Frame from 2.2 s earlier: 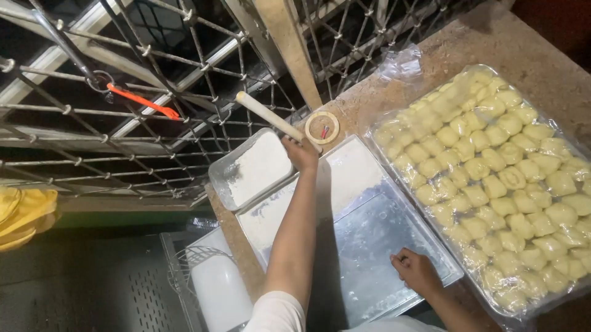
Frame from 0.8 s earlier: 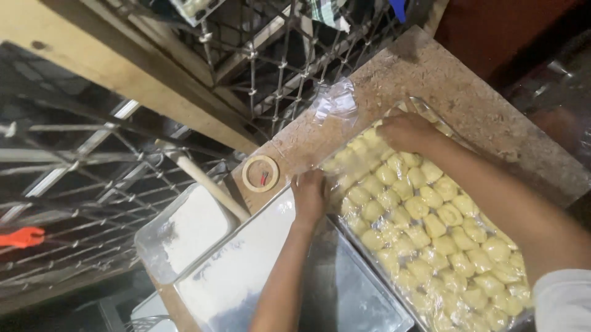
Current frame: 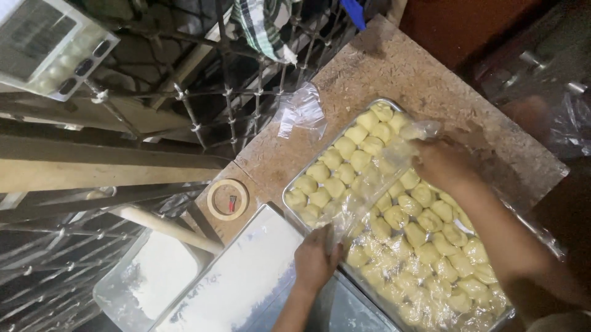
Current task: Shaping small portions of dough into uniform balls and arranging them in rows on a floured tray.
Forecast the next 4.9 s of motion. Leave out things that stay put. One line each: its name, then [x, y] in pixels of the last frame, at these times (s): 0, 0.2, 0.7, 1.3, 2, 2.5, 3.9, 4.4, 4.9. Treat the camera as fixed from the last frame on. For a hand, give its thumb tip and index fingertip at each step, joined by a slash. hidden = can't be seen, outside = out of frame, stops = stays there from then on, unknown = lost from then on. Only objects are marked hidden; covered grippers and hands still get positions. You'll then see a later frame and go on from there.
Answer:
clear plastic cover sheet: [427, 235] [444, 222] [422, 222] stops
yellow dough portion: hidden hidden hidden [295, 194] outside outside hidden outside hidden
yellow dough portion: hidden hidden hidden [294, 194] outside hidden hidden outside hidden
left hand: [338, 243]/[329, 223] [347, 252]/[342, 237] [283, 226]/[285, 234] [295, 200]/[293, 195] outside outside outside outside outside
right hand: [411, 158]/[407, 141] [317, 210]/[302, 193] [329, 236]/[341, 235] [304, 197]/[307, 185] outside/[301, 315] [298, 318]/[299, 308] outside outside outside/[299, 328]

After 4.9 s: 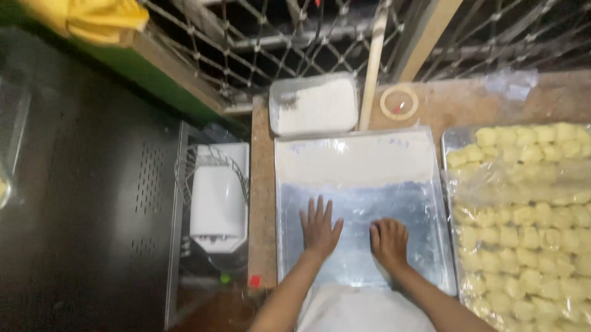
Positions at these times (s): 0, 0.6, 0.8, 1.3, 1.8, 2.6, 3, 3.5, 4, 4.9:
left hand: [343, 220]/[330, 201] [334, 221]/[337, 212] [328, 242]/[331, 235] [345, 231]/[344, 226] [341, 213]/[341, 209] [331, 215]/[330, 211] [330, 221]/[326, 220] [339, 242]/[334, 240] [355, 225]/[352, 223] [335, 239]/[332, 236]
right hand: [372, 228]/[375, 226] [378, 224]/[378, 220] [385, 242]/[381, 229] [372, 232]/[372, 223] [376, 221]/[374, 212] [384, 223]/[385, 215] [391, 225]/[395, 224] [388, 236]/[392, 236] [363, 226]/[368, 224] [391, 248]/[414, 228]

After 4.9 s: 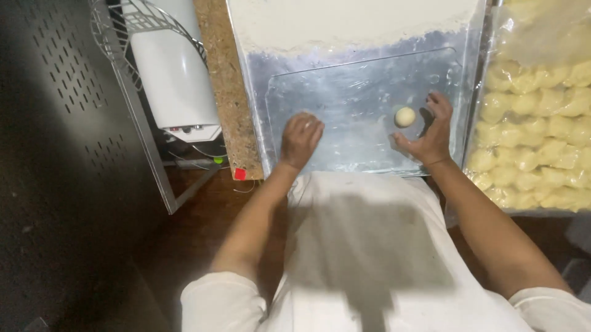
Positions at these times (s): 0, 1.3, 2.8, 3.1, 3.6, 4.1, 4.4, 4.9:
yellow dough portion: [404, 116] hidden [387, 100] [374, 96] [373, 108] [359, 112] [354, 113] [283, 35]
left hand: [323, 126]/[320, 123] [300, 110]/[288, 87] [307, 110]/[283, 84] [307, 109]/[284, 82] [335, 115]/[324, 84] [352, 110]/[347, 107] [352, 127]/[344, 104] [291, 117]/[270, 97]
right hand: [392, 133]/[427, 107] [366, 114]/[372, 111] [377, 109]/[388, 91] [363, 115]/[364, 92] [385, 110]/[369, 92] [370, 113]/[354, 95] [367, 115]/[352, 97] [276, 47]/[273, 7]

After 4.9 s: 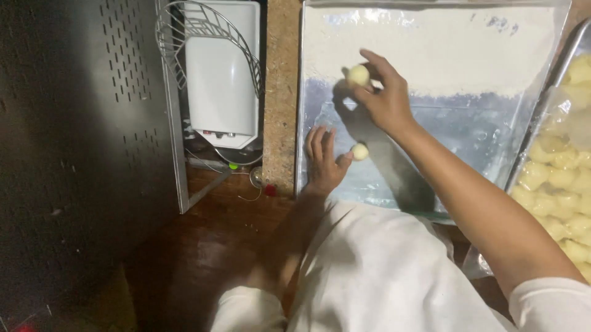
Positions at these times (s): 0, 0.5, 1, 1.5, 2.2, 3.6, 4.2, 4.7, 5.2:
yellow dough portion: [358, 76] [311, 23] [319, 18] stops
yellow dough portion: [359, 151] [359, 151] [359, 151] [380, 153] [403, 171] [399, 177] [397, 170] [406, 155] [361, 56]
left hand: [351, 154]/[334, 130] [357, 157]/[340, 132] [352, 163]/[333, 130] [353, 170]/[340, 139] [405, 178]/[400, 177] [402, 178]/[407, 161] [398, 174]/[400, 156] [416, 172]/[410, 147] [362, 65]/[367, 43]
right hand: [355, 88]/[361, 52] [315, 28]/[310, 17] [353, 124]/[352, 105] [390, 156]/[381, 141] [413, 171]/[398, 155] [409, 184]/[413, 175] [413, 179]/[412, 171] [423, 157]/[429, 142] [427, 158]/[438, 137]

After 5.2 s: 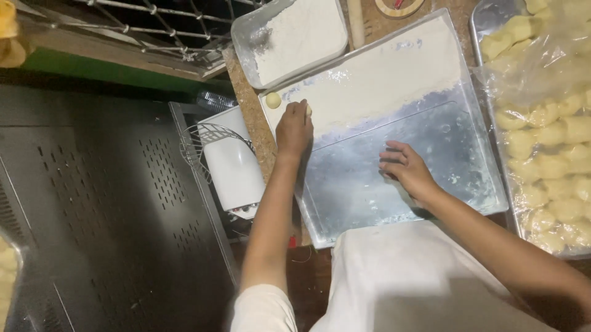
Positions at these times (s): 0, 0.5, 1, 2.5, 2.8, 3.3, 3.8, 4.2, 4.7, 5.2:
yellow dough portion: [307, 111] [284, 97] stops
yellow dough portion: hidden hidden hidden outside outside outside [352, 182] [354, 183] [357, 184] hidden
yellow dough portion: hidden hidden hidden outside outside outside [422, 167] [418, 170] stops
left hand: [307, 117]/[304, 101] [291, 106]/[288, 90] [273, 111]/[270, 95] [550, 8]/outside outside outside [362, 193]/[351, 176] [379, 175]/[361, 150] [377, 181]/[345, 150] [357, 183]/[356, 171]
right hand: [380, 165]/[390, 144] [403, 164]/[413, 143] [401, 165]/[408, 144] outside [557, 0]/outside outside [422, 186]/[414, 162] [395, 161]/[405, 137] [410, 155]/[412, 126] [418, 165]/[418, 162]

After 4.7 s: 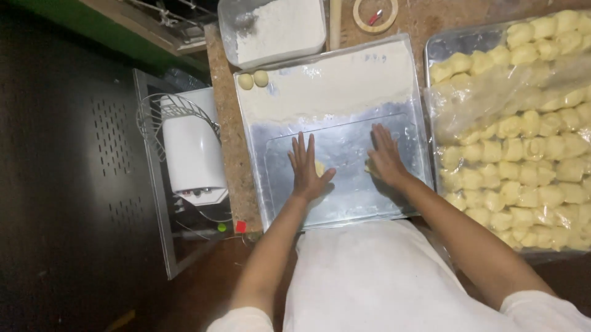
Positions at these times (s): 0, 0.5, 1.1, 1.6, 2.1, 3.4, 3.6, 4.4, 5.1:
yellow dough portion: [368, 167] [371, 168] hidden hidden hidden hidden hidden hidden [381, 169]
left hand: [337, 167]/[312, 135] [317, 172]/[318, 160] [334, 182]/[330, 169] [341, 173]/[340, 164] [330, 160]/[329, 152] [310, 171]/[307, 169] [333, 183]/[331, 183] [339, 176]/[336, 175] [345, 188]/[342, 186]
right hand: [368, 151]/[373, 126] [373, 163]/[373, 161] [363, 174]/[362, 170] [359, 176]/[353, 170] [361, 165]/[355, 158] [376, 168]/[378, 164] [359, 178]/[361, 175] [350, 178]/[354, 176] [364, 176]/[383, 154]

